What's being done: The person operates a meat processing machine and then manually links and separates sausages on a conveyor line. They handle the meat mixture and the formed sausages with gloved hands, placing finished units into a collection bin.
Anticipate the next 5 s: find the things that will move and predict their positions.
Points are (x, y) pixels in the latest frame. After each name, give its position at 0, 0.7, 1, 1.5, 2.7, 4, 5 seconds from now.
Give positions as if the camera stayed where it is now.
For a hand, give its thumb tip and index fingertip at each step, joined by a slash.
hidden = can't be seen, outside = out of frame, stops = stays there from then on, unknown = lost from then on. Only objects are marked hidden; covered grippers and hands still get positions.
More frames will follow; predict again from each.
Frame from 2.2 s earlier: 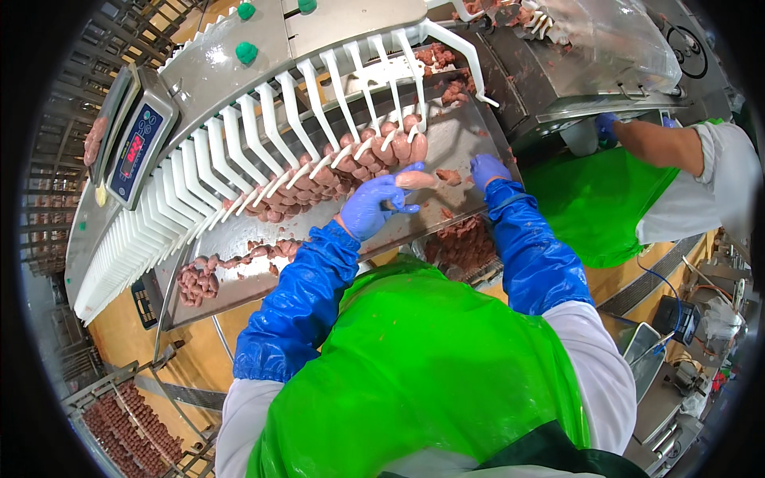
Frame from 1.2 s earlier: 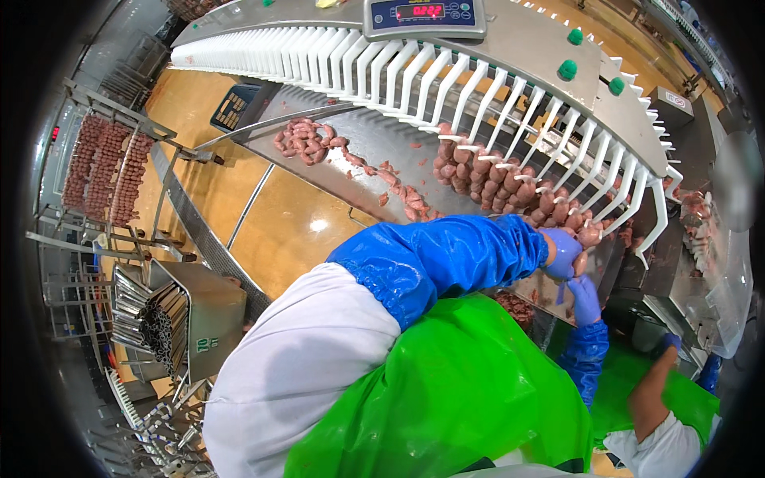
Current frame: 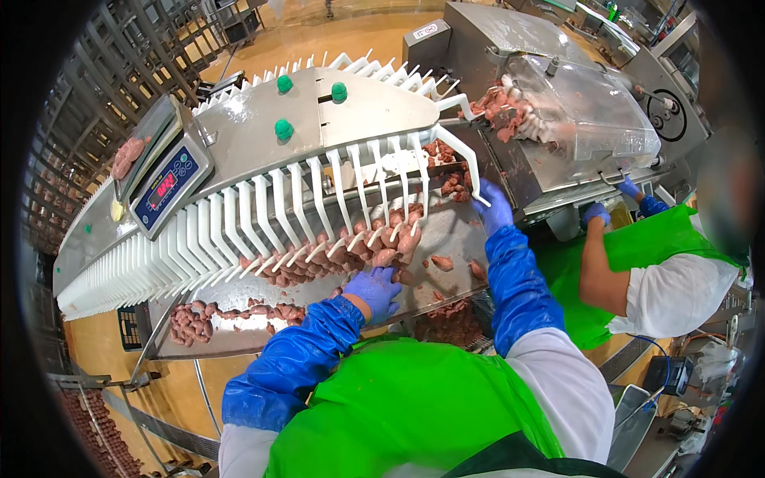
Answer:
string of linked sausages: (377, 245) (350, 254) stops
left hand: (394, 307)/(393, 291) (333, 332)/(332, 322) (315, 326)/(312, 321) (308, 339)/(296, 325) (283, 331)/(283, 325) (278, 339)/(279, 335) (289, 366)/(288, 366)
right hand: (490, 185)/(480, 181) (448, 241)/(456, 237) (432, 272)/(436, 269) (461, 274)/(472, 267) (505, 215)/(508, 205) (499, 156)/(492, 160) (434, 160)/(445, 159)

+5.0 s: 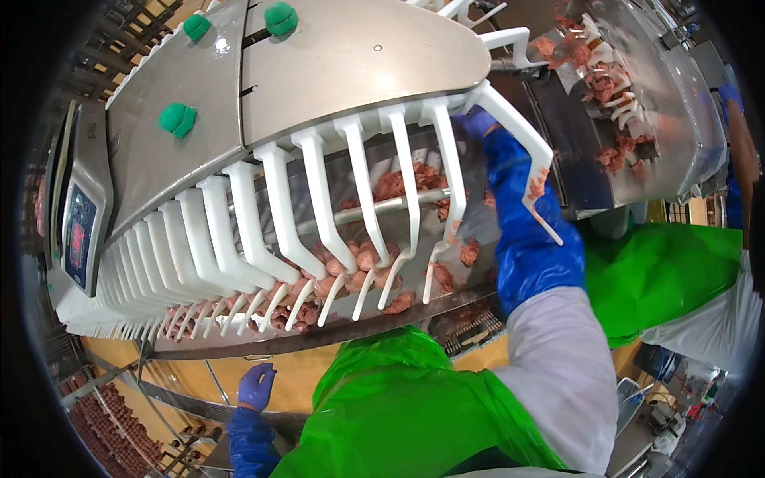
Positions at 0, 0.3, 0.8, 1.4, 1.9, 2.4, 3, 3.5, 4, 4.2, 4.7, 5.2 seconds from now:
clump of minced meat scraps: hidden hidden (459, 179) (427, 280) (409, 280) (492, 329) (457, 308) stops
left hand: (271, 374)/(271, 370) (273, 375)/(271, 372) (299, 352)/(297, 343) (376, 259)/(372, 246) (387, 293)/(380, 272) (474, 361)/(491, 323) (378, 291)/(385, 275) (477, 355)/(489, 349) (398, 470)/(398, 468) (399, 457)/(397, 455) outside unknown
right hand: (452, 113)/(467, 110) (459, 111)/(465, 107) (450, 158)/(460, 139) (438, 219)/(441, 201) (437, 257)/(445, 252) (522, 326)/(500, 312) (485, 428)/(481, 419) outside/(385, 474) (390, 439)/(389, 430) (389, 445)/(392, 437) outside unknown

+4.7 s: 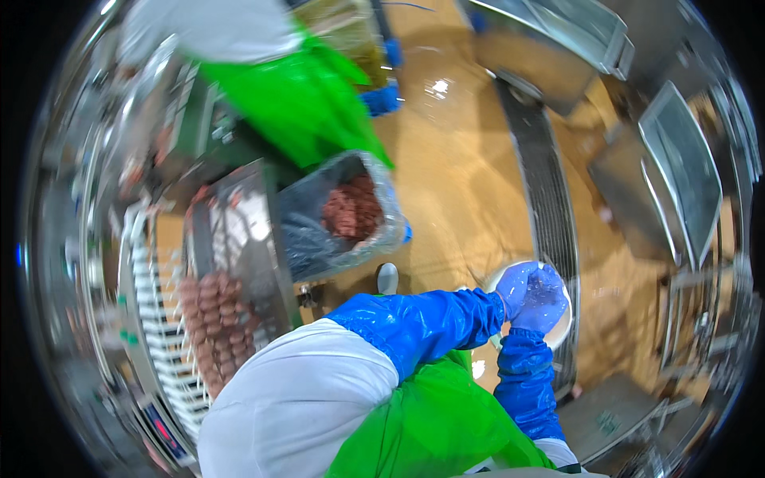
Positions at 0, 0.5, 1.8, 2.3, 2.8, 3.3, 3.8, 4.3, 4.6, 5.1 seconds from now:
long string of linked sausages: hidden hidden (245, 196) (239, 240) (244, 249) (226, 266) (238, 274) (237, 261) (234, 264) (247, 286)
left hand: (537, 267)/(543, 276) (111, 96)/(114, 93) (235, 332)/(234, 319) (257, 269)/(251, 257) (236, 267)/(243, 265) (224, 298)/(233, 302) (226, 302)/(242, 302) (238, 280)/(246, 280) (229, 295)/(226, 283) (270, 310)/(265, 309)
right hand: (555, 278)/(548, 269) (100, 106)/(98, 102) (277, 258)/(271, 257) (265, 260)/(262, 259) (236, 248)/(240, 251) (255, 199)/(259, 195) (231, 274)/(231, 280) (258, 260)/(263, 263) (250, 283)/(254, 277) (248, 291)/(246, 292)

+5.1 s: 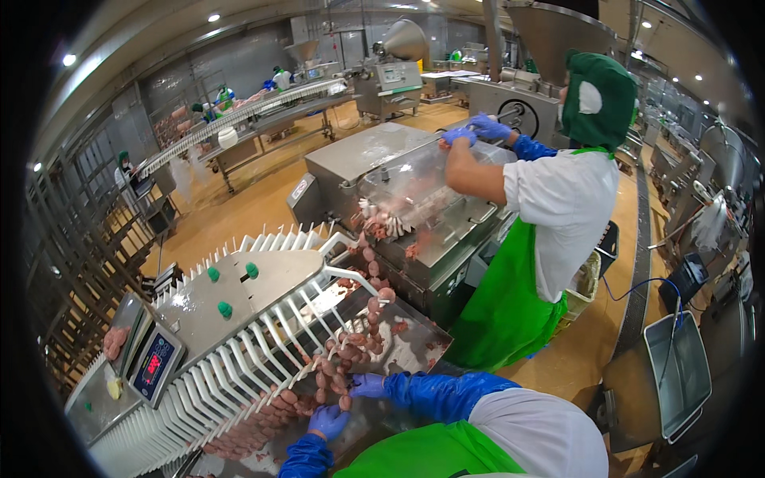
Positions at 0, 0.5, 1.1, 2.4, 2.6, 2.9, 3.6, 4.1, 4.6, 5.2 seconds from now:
short bunch of sausage links: (115, 342) (115, 342) (115, 342) (124, 327) (129, 321) (82, 328) (269, 405) (286, 398) stops
long string of linked sausages: (337, 376) (357, 350) (353, 351) (361, 347) (361, 347) (361, 347) (361, 347) (378, 335) (368, 337) (381, 340)
left hand: (348, 418)/(340, 408) (337, 431)/(329, 417) (315, 457)/(312, 448) (118, 336)/(112, 333) (116, 325)/(112, 323) (65, 313)/(70, 310) (274, 409)/(271, 400) (332, 436)/(320, 422) (345, 456)/(338, 450) (372, 416)/(372, 411)
right hand: (349, 394)/(342, 388) (379, 333)/(393, 297) (371, 318)/(370, 305) (439, 380)/(440, 364) (474, 382)/(480, 369) (475, 380)/(477, 369) (412, 380)/(408, 368) (387, 319)/(395, 296) (370, 346)/(373, 331) (389, 361)/(384, 350)

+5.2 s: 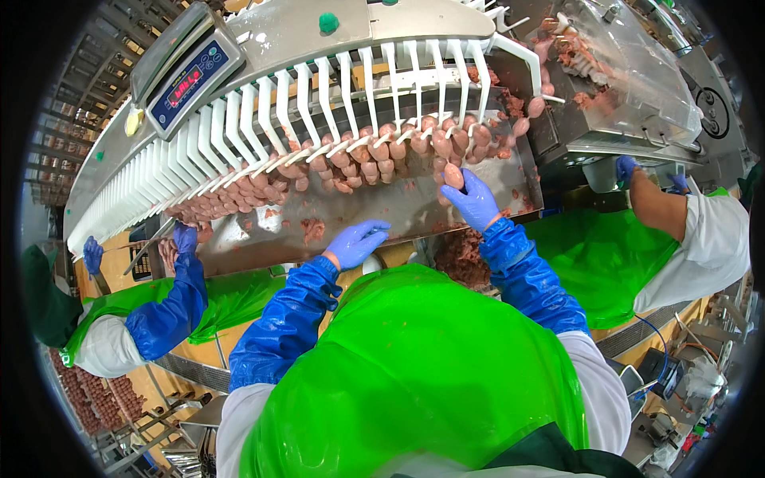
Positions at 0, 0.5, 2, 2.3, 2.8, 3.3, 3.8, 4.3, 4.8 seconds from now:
long string of linked sausages: (449, 158) (425, 135) (491, 166) (494, 165) (510, 137) (491, 123) (497, 175) (452, 153) (447, 149)
left hand: (382, 237)/(386, 230) (426, 181)/(419, 151) (507, 183)/(516, 178) (516, 185)/(510, 184) (526, 143)/(533, 153) (519, 140)/(532, 130) (503, 195)/(498, 193) (476, 188)/(467, 185) (469, 203)/(458, 197)
right hand: (443, 190)/(447, 174) (411, 140)/(417, 121) (522, 216)/(517, 225) (517, 230)/(515, 235) (530, 226)/(528, 225) (480, 142)/(474, 135) (517, 188)/(501, 184) (479, 190)/(473, 167) (469, 154)/(458, 145)

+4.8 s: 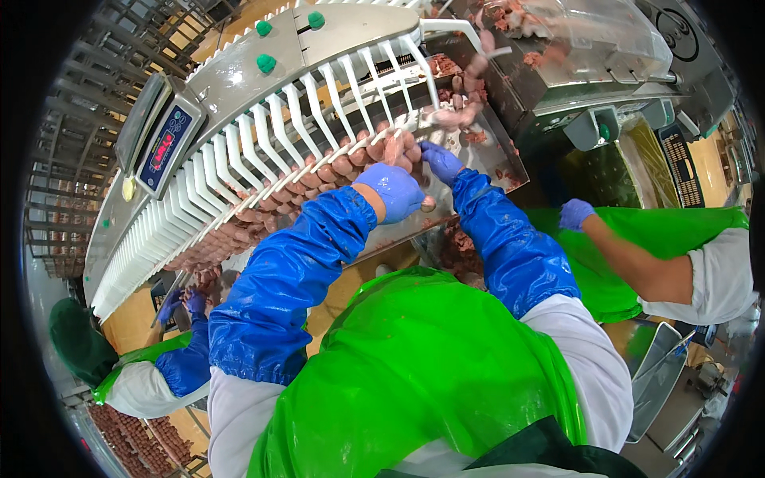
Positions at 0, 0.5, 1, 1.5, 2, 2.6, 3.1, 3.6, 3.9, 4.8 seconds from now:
long string of linked sausages: (400, 155) (405, 167) (393, 159) (394, 158) (397, 151) (405, 163) (398, 157) (382, 157) (393, 152) (394, 152)
left hand: (418, 206)/(409, 203) (404, 197)/(402, 194) (395, 194)/(402, 183) (397, 183)/(399, 173) (398, 204)/(403, 196) (395, 200)/(389, 186) (399, 173)/(401, 175) (387, 178)/(392, 172) (404, 164)/(401, 159) (399, 167)/(407, 164)
right hand: (420, 154)/(408, 148) (407, 202)/(400, 191) (398, 209)/(392, 216) (416, 182)/(410, 191) (425, 150)/(396, 153) (422, 162)/(412, 166) (414, 175)/(408, 174) (395, 191)/(382, 171) (404, 165)/(402, 154) (410, 169)/(406, 164)

